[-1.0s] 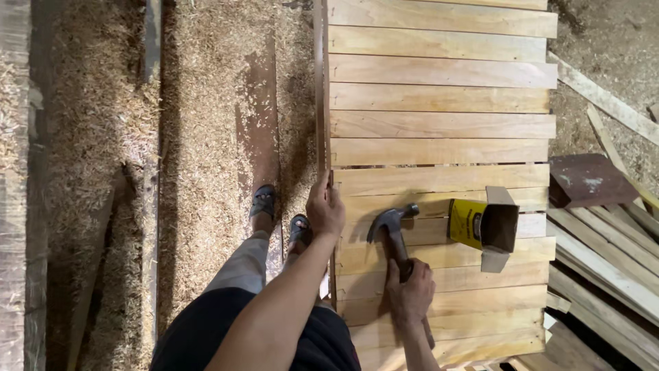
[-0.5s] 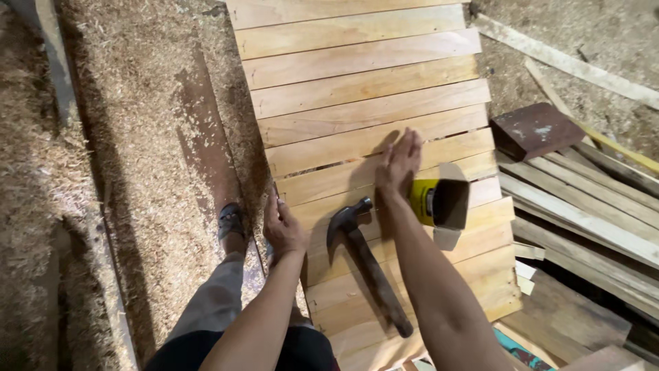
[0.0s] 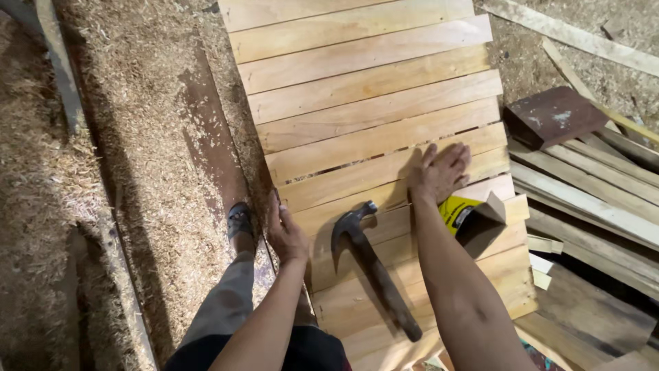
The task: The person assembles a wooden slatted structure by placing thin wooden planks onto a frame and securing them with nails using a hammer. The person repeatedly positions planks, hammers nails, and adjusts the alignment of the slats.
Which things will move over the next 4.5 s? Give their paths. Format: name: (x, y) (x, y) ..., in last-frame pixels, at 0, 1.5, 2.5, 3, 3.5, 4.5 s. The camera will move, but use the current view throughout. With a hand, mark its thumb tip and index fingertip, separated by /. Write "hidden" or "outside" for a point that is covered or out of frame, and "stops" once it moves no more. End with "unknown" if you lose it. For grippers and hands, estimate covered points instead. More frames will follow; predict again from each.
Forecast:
right hand: (430, 142)/(463, 141) (486, 124)/(511, 121) (487, 125)/(510, 122) (488, 125)/(511, 122) (488, 123)/(512, 119) (489, 119)/(513, 116)

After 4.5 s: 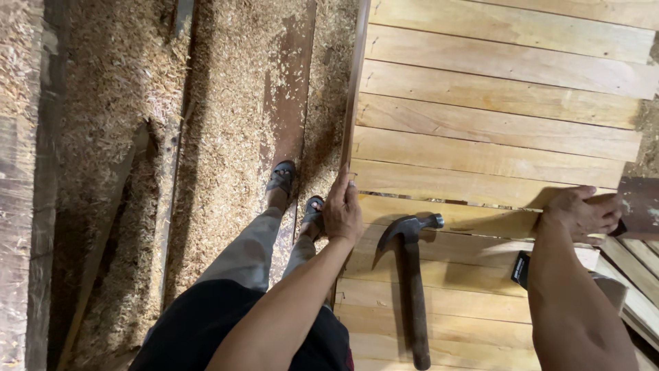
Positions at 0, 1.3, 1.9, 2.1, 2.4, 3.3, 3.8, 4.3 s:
claw hammer: (413, 280) (400, 240) (428, 240) (424, 265) (424, 289) (433, 305) stops
yellow cardboard nail box: (566, 279) (566, 279) (566, 279) (566, 279) (566, 279) (571, 288) (519, 180) (503, 132)
left hand: (351, 185)/(345, 164) (353, 176)/(351, 161) (346, 184)/(346, 168) (347, 203)/(344, 182) (346, 204)/(342, 183) (336, 201)/(331, 181) (344, 173)/(334, 147) (371, 178)/(366, 151)
right hand: (599, 185)/(629, 194) (388, 258)/(387, 259) (409, 252)/(414, 247) (411, 270)/(428, 275) (418, 277)/(441, 276) (542, 262)/(577, 280) (493, 187)/(504, 185) (424, 234)/(446, 237)

